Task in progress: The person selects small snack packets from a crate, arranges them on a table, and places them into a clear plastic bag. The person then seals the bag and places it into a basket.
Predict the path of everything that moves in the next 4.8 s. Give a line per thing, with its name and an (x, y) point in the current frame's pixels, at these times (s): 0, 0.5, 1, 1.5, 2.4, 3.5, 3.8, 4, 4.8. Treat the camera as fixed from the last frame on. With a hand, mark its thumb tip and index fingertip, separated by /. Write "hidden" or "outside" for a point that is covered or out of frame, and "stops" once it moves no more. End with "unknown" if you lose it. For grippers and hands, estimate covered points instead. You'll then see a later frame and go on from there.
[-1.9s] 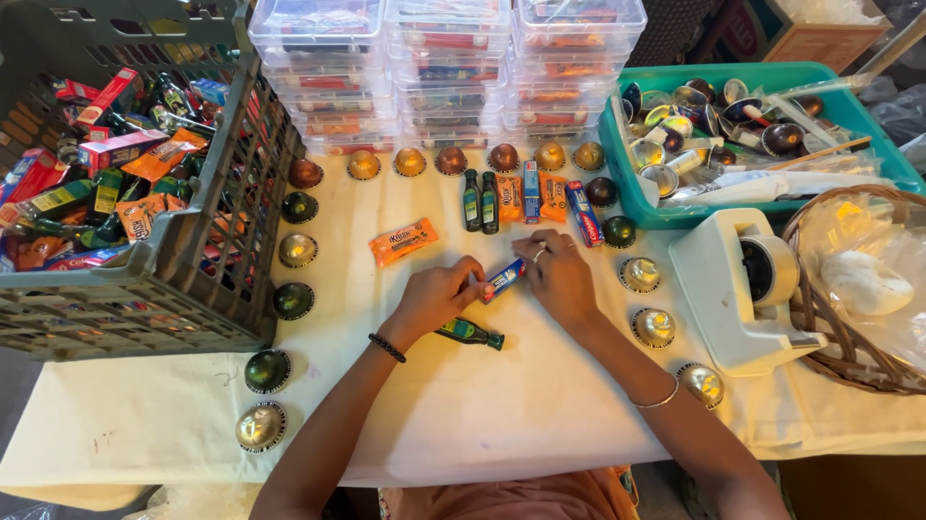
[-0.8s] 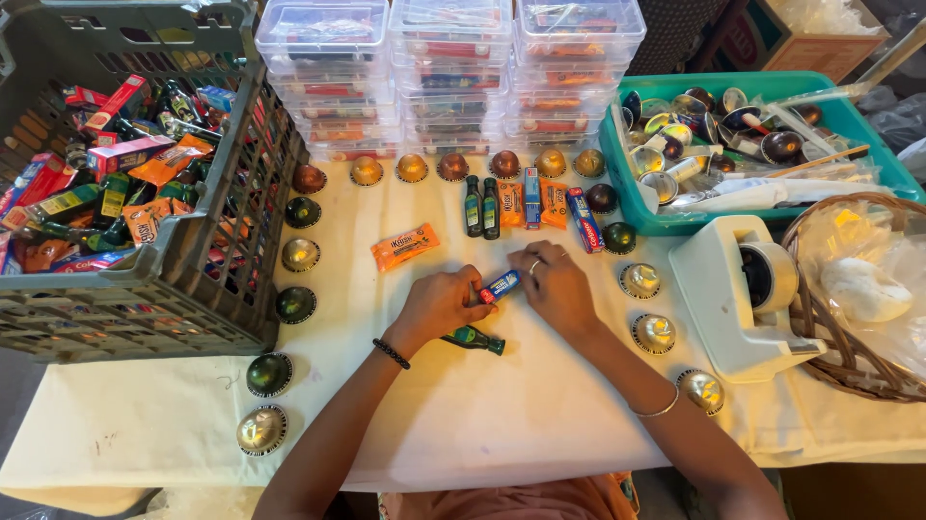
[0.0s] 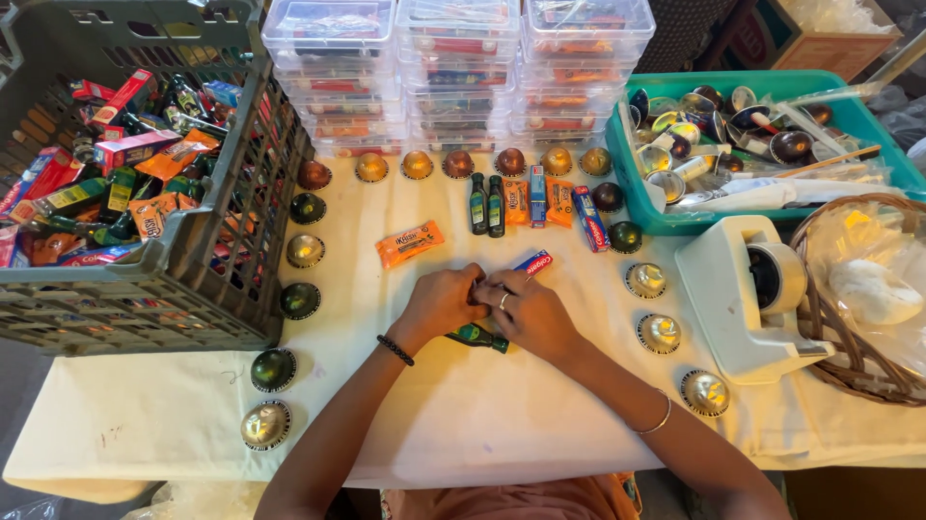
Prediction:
left hand: (489, 309)/(476, 286) (486, 308)/(477, 286) (491, 308)/(475, 286) (494, 309)/(476, 286) (491, 305)/(474, 289) (485, 279)/(471, 286) (496, 294)/(474, 280) (483, 296)/(471, 276) (493, 285)/(477, 285)
right hand: (495, 305)/(480, 296) (497, 305)/(481, 291) (511, 293)/(494, 277) (535, 260)/(532, 247) (498, 295)/(490, 272) (495, 286)/(489, 270) (501, 286)/(493, 266) (489, 304)/(481, 293) (543, 259)/(539, 245)

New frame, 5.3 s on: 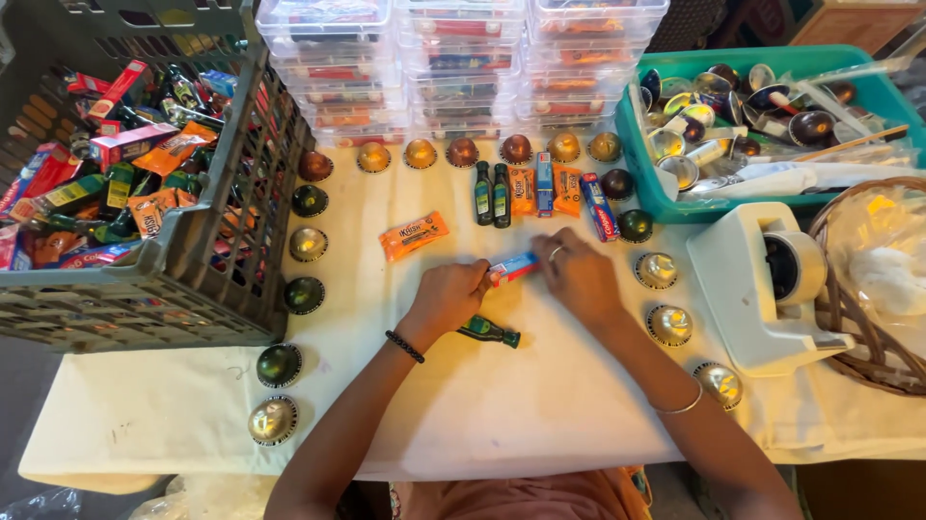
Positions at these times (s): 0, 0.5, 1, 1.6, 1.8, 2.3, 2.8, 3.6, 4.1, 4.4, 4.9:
blue and red Colgate toothpaste box: (518, 266) (514, 268) (523, 257) (518, 255) (515, 257) (514, 255) (515, 247) (514, 259) (528, 253) stops
orange Krish packet: (414, 235) (414, 235) (414, 235) (414, 235) (414, 235) (414, 235) (414, 235) (414, 235) (409, 238) (450, 264) (532, 371)
small dark green bottle: (486, 329) (486, 329) (486, 329) (486, 329) (486, 329) (486, 329) (486, 329) (486, 329) (486, 329) (460, 322) (465, 369)
left hand: (493, 275)/(480, 280) (487, 267)/(477, 282) (485, 263)/(478, 281) (481, 260)/(477, 283) (483, 261)/(479, 284) (483, 263)/(479, 283) (487, 265)/(476, 276) (501, 283)/(487, 267) (468, 246)/(452, 226) (468, 271)/(457, 263) (525, 292)/(523, 323)
right hand: (539, 256)/(536, 247) (527, 264)/(522, 249) (513, 283)/(502, 265) (511, 289)/(506, 269) (543, 257)/(544, 237) (530, 274)/(514, 258) (527, 278)/(513, 265) (544, 248)/(537, 235) (528, 271)/(507, 257) stops

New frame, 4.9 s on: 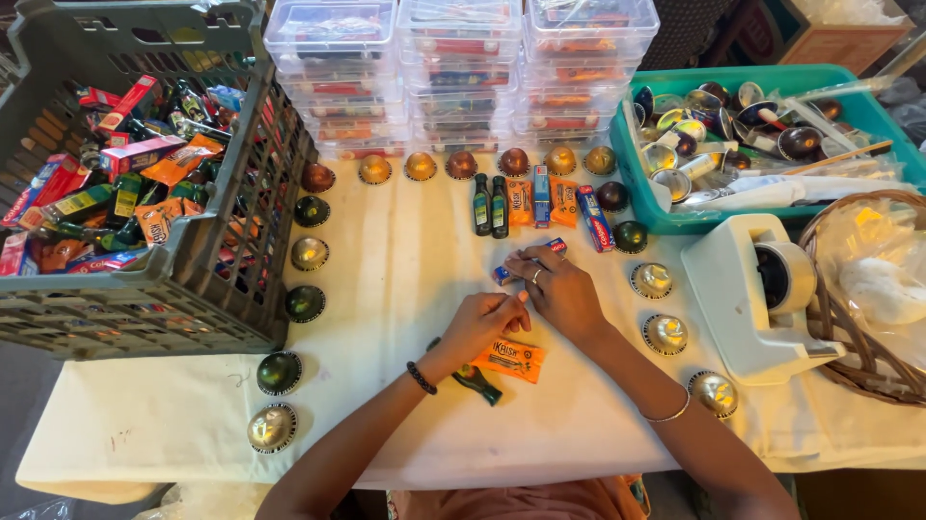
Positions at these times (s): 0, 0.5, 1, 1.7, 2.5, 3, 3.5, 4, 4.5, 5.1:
small dark green bottle: (466, 374) (514, 411) stops
left hand: (525, 299)/(523, 331) (476, 285)/(498, 308) (510, 295)/(505, 263) (505, 300)/(507, 270) (509, 297)/(503, 249) stops
right hand: (531, 280)/(509, 263) (531, 279)/(510, 264) (528, 282)/(512, 265) (515, 302)/(499, 290) (534, 274)/(525, 267) (520, 284)/(514, 279) (519, 286)/(513, 278) (516, 290)/(514, 285) (513, 297)/(508, 289) (526, 284)/(522, 280)

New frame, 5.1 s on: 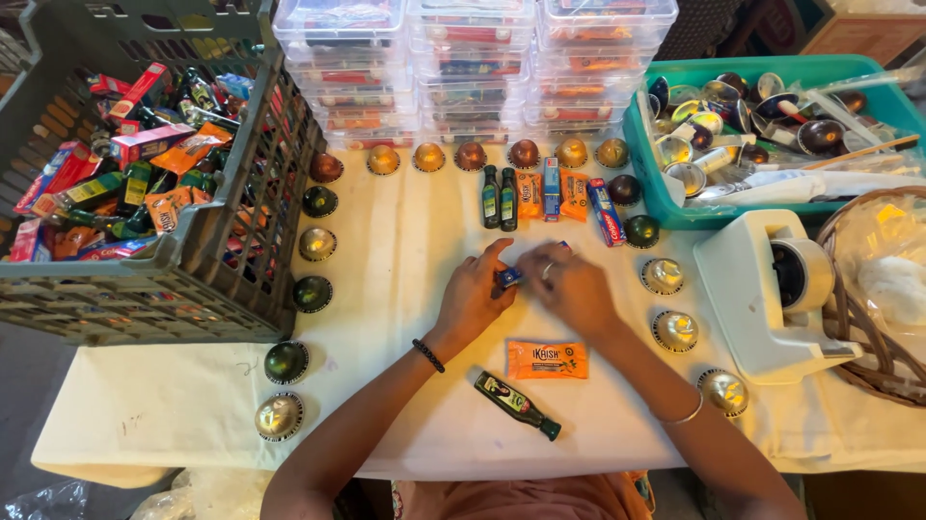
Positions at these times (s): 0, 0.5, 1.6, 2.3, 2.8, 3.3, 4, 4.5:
right hand: (532, 277)/(527, 273) (524, 281)/(522, 279) (554, 259)/(550, 255) (516, 294)/(516, 287) (513, 303)/(516, 295) (513, 304)/(517, 300) (529, 278)/(526, 273) (528, 273)/(522, 255)

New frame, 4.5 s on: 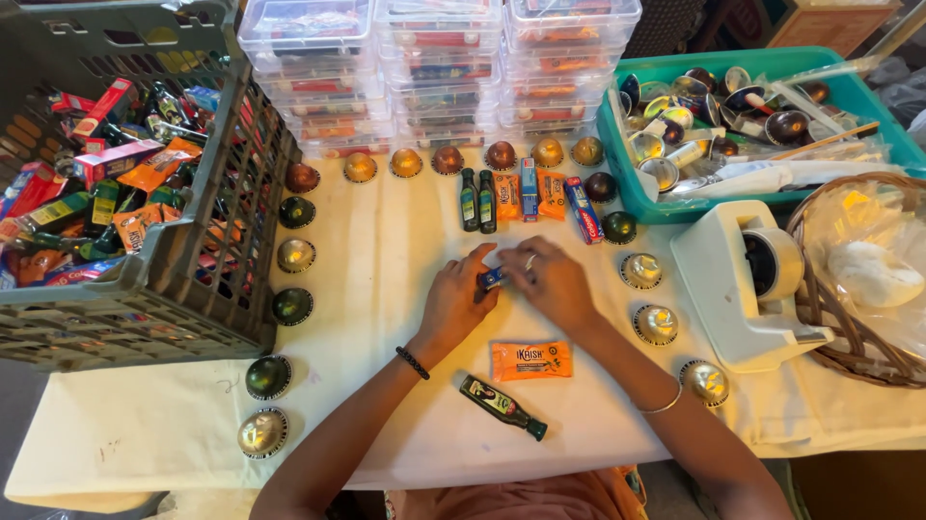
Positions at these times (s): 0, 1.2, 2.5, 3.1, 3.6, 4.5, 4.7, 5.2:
blue and red Colgate toothpaste box: (514, 269) (514, 267) (505, 273) (479, 277) (479, 284) (482, 272) (485, 279) (481, 280)
left hand: (494, 294)/(493, 245) (496, 294)/(489, 239) (487, 304)/(495, 245) (467, 266)/(495, 242) (475, 264)/(495, 260) stops
right hand: (507, 273)/(500, 255) (496, 285)/(497, 268) (523, 265)/(515, 247) (486, 325)/(470, 314) (516, 271)/(509, 256) (490, 307)/(469, 292) (528, 258)/(520, 237) (518, 280)/(516, 273)

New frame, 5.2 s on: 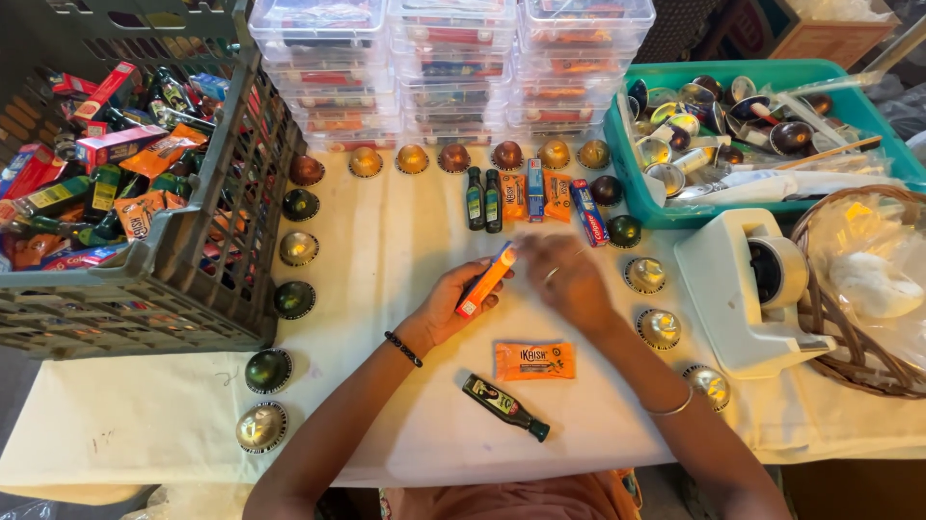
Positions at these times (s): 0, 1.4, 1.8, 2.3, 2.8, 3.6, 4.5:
right hand: (524, 281)/(522, 274) (532, 263)/(521, 246) (514, 316)/(503, 306) (491, 353)/(459, 340) (498, 324)/(476, 313) (520, 297)/(498, 282) (498, 331)/(474, 316)

